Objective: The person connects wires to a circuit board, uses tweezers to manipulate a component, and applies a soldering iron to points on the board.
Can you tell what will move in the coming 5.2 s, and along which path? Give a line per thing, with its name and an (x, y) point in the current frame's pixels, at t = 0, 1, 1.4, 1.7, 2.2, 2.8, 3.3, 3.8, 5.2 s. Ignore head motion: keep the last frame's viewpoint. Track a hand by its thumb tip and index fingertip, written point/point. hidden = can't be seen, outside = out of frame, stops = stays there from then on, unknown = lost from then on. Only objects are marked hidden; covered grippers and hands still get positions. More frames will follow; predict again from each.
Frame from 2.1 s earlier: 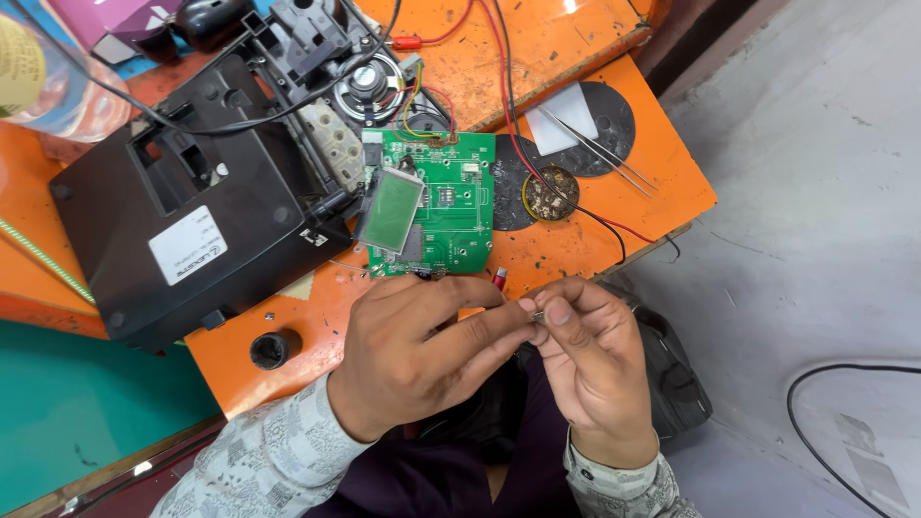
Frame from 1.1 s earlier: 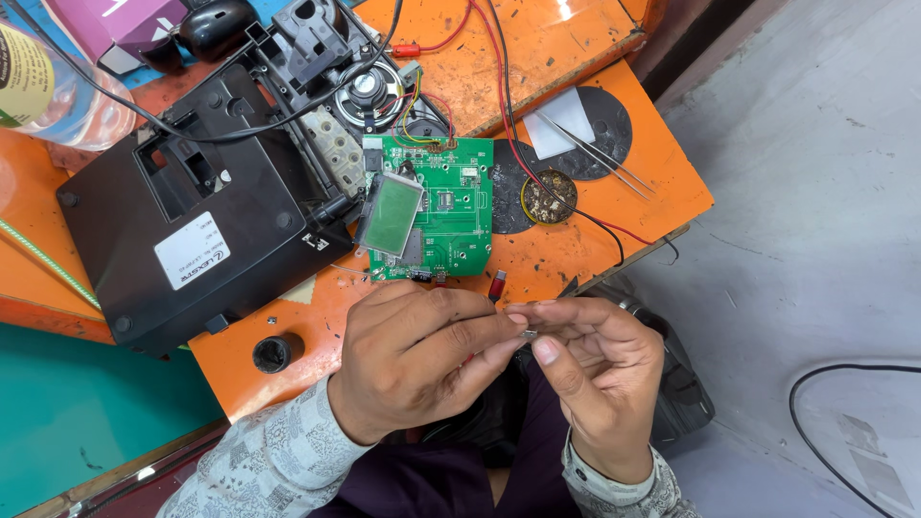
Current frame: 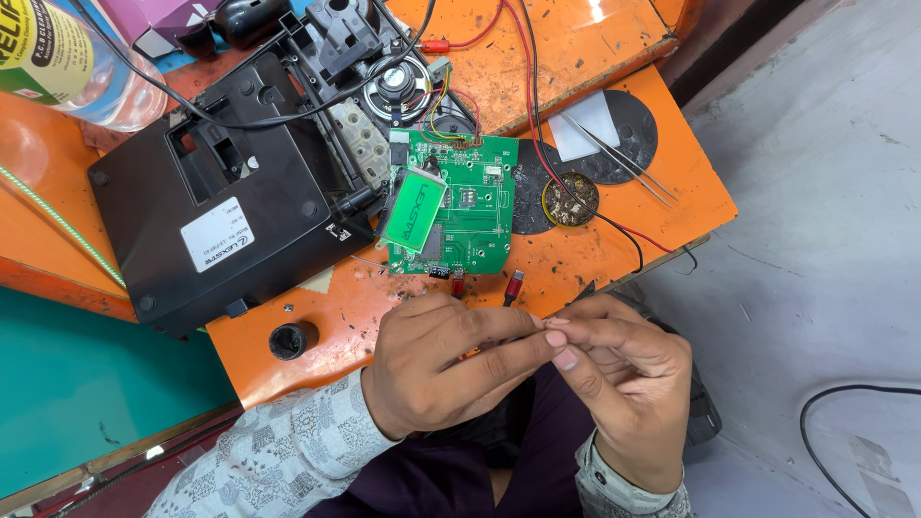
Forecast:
red multi-head charging cable: (512, 291) (512, 291) (512, 291) (465, 378) (451, 368) stops
left hand: (540, 357)/(548, 343) (445, 293)/(459, 271) (452, 291)/(455, 276) (453, 290)/(448, 275) (449, 290)/(442, 267) (447, 291)/(443, 269) (441, 291)/(454, 273) (447, 290)/(458, 277) (452, 291)/(454, 283)
right hand: (558, 349)/(558, 328) (547, 309)/(556, 285) (508, 298)/(508, 290) (481, 294)/(479, 286) (480, 291)/(464, 283) (472, 286)/(475, 276) (472, 285)/(477, 263) (473, 288)/(501, 277) (469, 294)/(490, 285)

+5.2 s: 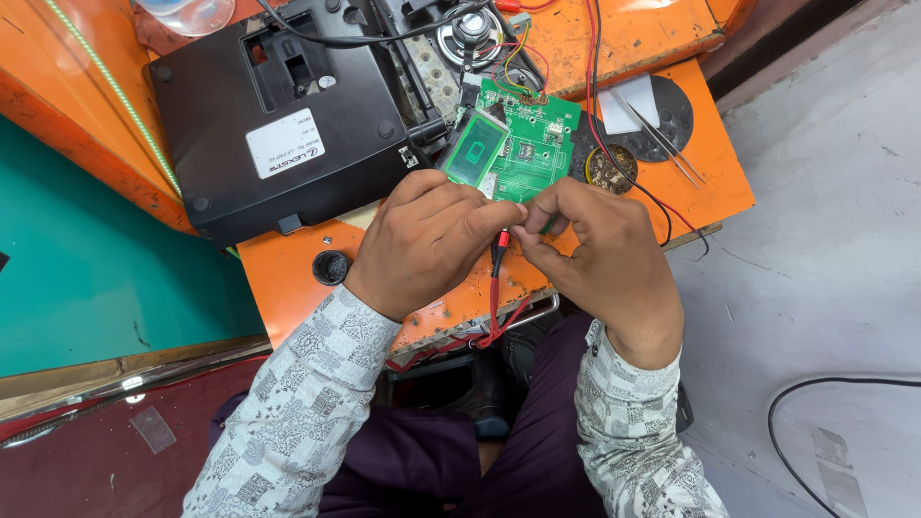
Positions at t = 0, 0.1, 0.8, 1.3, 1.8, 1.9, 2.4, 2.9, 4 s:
red multi-head charging cable: (495, 294) (495, 293) (494, 293) (493, 298) (496, 303) (495, 303) (491, 299) (489, 299) (487, 311)
left hand: (500, 225)/(513, 208) (502, 226)/(512, 209) (496, 224)/(510, 208) (498, 232)/(518, 217) (502, 227)/(509, 220) (502, 228)/(509, 221) (502, 229)/(500, 208) (501, 232)/(511, 216) (499, 245)/(513, 231)
right hand: (514, 232)/(539, 221) (515, 232)/(540, 225) (515, 229)/(534, 226) (521, 226)/(539, 214) (534, 249)/(556, 214) (526, 246)/(546, 218) (519, 232)/(531, 226) (516, 228)/(524, 228) (507, 249)/(513, 244)

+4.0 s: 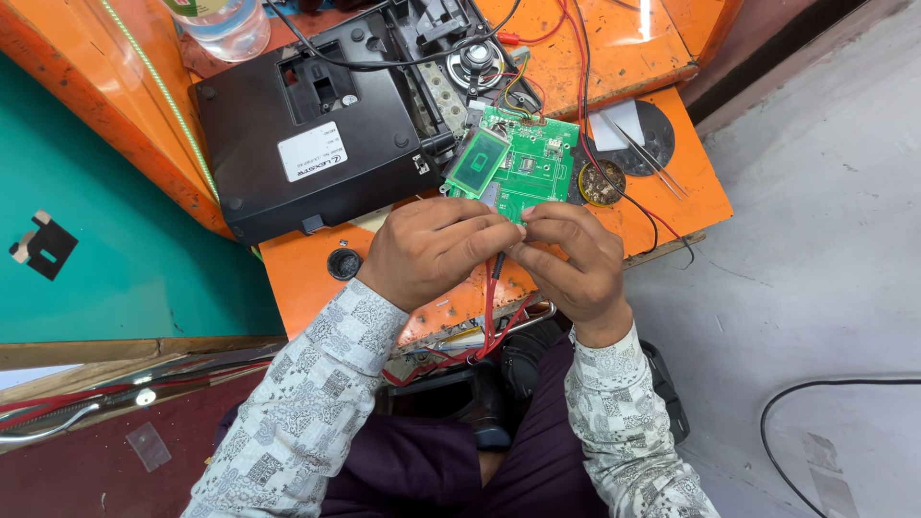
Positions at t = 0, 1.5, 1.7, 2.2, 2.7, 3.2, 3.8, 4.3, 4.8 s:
green circuit board with LCD: (517, 170) (513, 157) (513, 163) (505, 175) (524, 179) (522, 147) stops
red multi-head charging cable: (489, 307) hidden (507, 253) (509, 262) (509, 314) stops
left hand: (501, 242)/(513, 227) (495, 240)/(514, 220) (494, 241)/(516, 221) (493, 244)/(515, 224) (496, 236)/(506, 235) (497, 210)/(482, 188) (501, 209)/(494, 197) (505, 217)/(495, 202) (511, 219)/(498, 202)
right hand: (507, 248)/(513, 243) (495, 243)/(512, 232) (491, 240)/(514, 237) (496, 248)/(509, 246) (527, 268)/(562, 244) (544, 189)/(559, 182) (525, 209)/(538, 189) (514, 209)/(532, 191) (517, 209)/(523, 198)

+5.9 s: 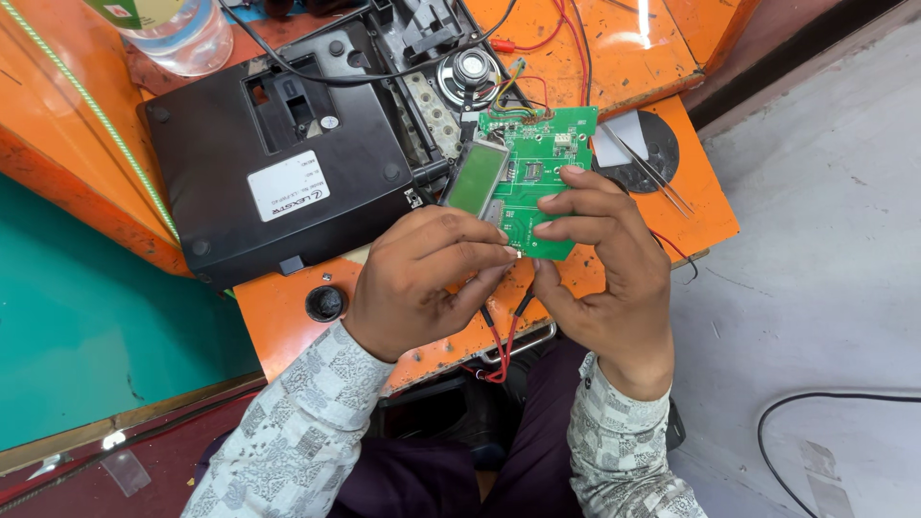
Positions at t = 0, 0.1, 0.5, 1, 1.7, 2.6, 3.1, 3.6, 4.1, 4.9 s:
right hand: (535, 258)/(541, 235) (539, 255)/(544, 242) (539, 254)/(548, 254) (511, 262)/(521, 247) (515, 259)/(523, 248) (522, 259)/(525, 252) (531, 256)/(531, 235) (548, 247)/(560, 235) (521, 255)/(527, 239) (522, 264)/(525, 241)

